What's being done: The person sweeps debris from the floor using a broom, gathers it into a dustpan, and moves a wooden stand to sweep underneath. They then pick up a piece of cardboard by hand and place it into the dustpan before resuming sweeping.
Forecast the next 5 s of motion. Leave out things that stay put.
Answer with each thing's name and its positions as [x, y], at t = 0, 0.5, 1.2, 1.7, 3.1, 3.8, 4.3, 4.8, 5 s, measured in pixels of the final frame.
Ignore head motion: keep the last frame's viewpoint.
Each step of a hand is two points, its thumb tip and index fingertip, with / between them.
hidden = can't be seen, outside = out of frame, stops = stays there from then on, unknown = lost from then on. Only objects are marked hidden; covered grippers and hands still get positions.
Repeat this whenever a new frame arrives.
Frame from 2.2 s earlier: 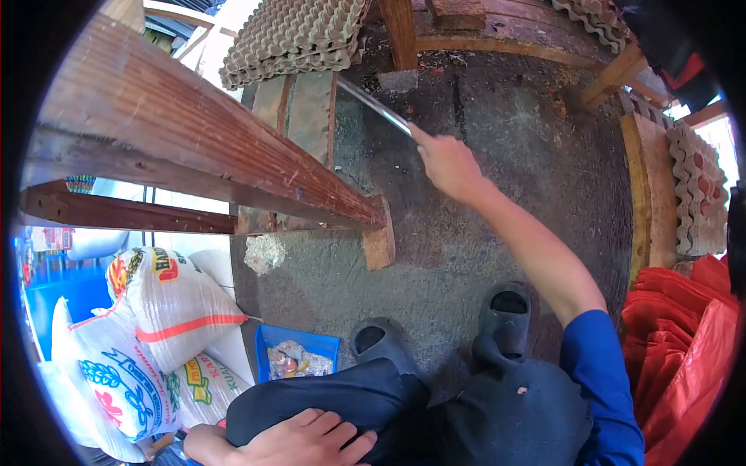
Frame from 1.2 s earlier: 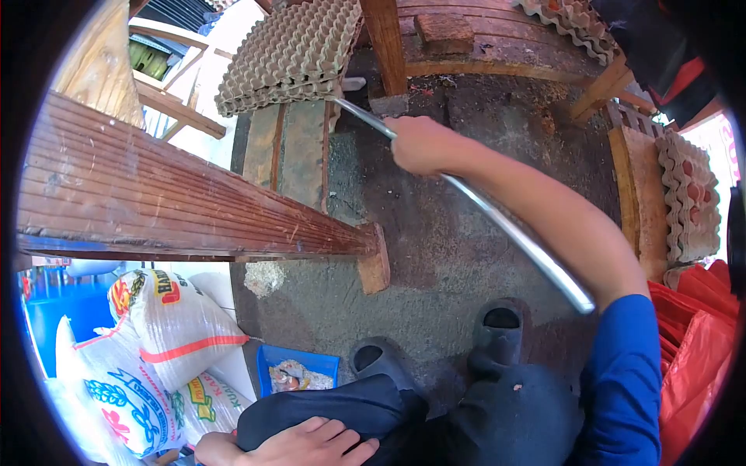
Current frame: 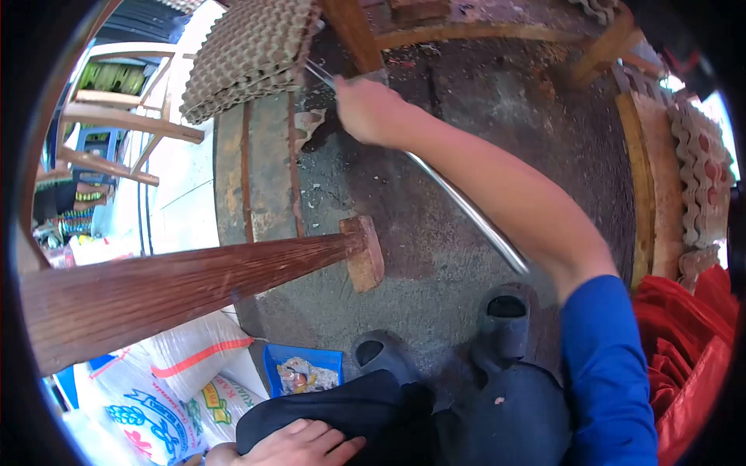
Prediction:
metal-handled broom with white head: [379, 126] [378, 162] [397, 144] [397, 168] [408, 196] [360, 133] [343, 157] [327, 181] [363, 152]
left hand: outside/[361, 443] [359, 453]/[361, 423] [356, 461]/[358, 431] [345, 459]/[348, 430] outside outside unknown
right hand: [349, 107]/[345, 88] [377, 154]/[362, 120] [371, 134]/[345, 107] [424, 173]/[392, 152] [391, 215]/[364, 171] [350, 139]/[323, 116] unknown

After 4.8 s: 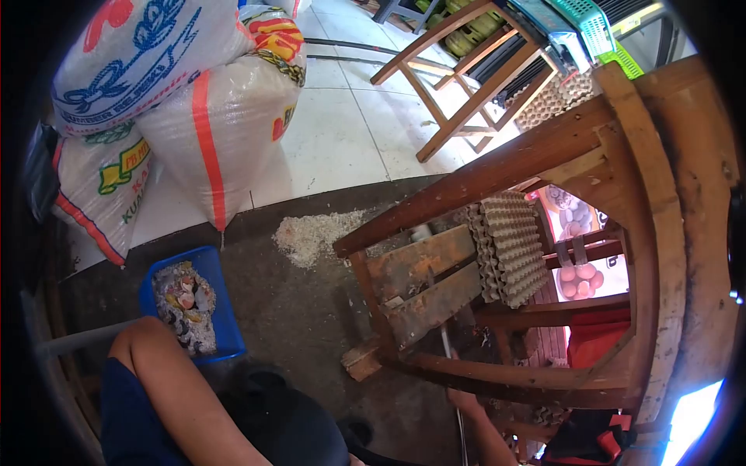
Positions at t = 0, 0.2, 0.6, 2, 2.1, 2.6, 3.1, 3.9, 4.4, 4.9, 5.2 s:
metal-handled broom with white head: [448, 347] [449, 349] [431, 357] [444, 369] [437, 376] [439, 361] [421, 371] [421, 371] [421, 371] [425, 374] [428, 376]
torn piece of cardboard egg tray: hidden hidden hidden hidden hidden hidden [388, 379] [460, 427] hidden hidden hidden
left hand: outside outside outside [337, 399]/[344, 399] [317, 345]/[318, 343] [387, 314]/[393, 297] [310, 387]/[327, 336] [390, 427]/[382, 401] [378, 417]/[370, 410] unknown
right hand: [450, 371]/[456, 352] [459, 393]/[462, 378] [448, 403]/[450, 384] [457, 423]/[463, 404] [455, 439]/[459, 418] [437, 415]/[446, 398] [428, 403]/[441, 394] [453, 419]/[454, 410] [433, 400]/[436, 399] unknown

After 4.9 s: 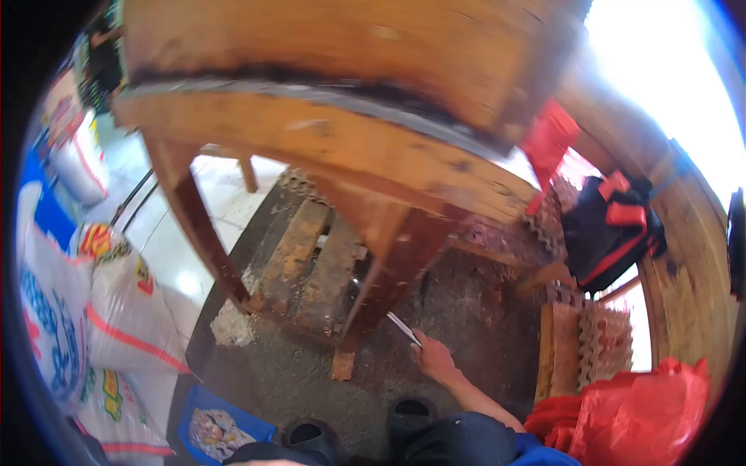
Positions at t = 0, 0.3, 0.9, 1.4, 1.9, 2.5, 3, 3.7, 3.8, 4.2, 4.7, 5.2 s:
metal-handled broom with white head: [391, 327] [388, 328] [403, 341] [427, 322] [497, 355] outside outside [304, 401] [306, 397] [282, 440] [289, 449] [271, 432]

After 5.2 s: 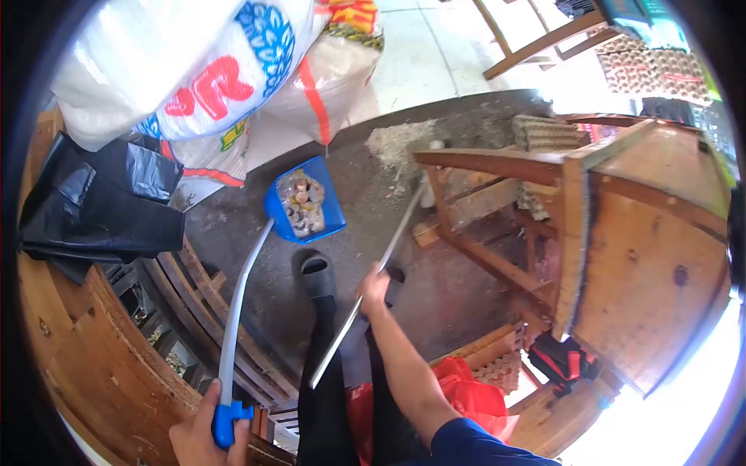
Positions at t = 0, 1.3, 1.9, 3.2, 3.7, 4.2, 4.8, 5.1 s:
metal-handled broom with white head: [385, 259] [388, 277] [401, 279] [377, 258] [411, 294] [390, 281] [397, 305] [357, 328]
blue long-handled dustpan: [304, 203] [296, 197] [308, 213] [275, 235] [265, 244] [268, 254] [277, 255] [275, 259]
left hand: [239, 419]/[219, 387] [243, 415]/[218, 379] [290, 442]/[262, 415] [256, 440]/[240, 417] [262, 446]/[234, 415] [297, 444]/[260, 410] [338, 439]/[289, 408] [323, 442]/[281, 411]
right hand: [378, 262]/[370, 272] [375, 304]/[375, 315] [389, 297]/[386, 310] [370, 273]/[372, 282] [411, 313]/[416, 321] [384, 293]/[396, 296] [396, 325]/[408, 325] [356, 333]/[369, 333]

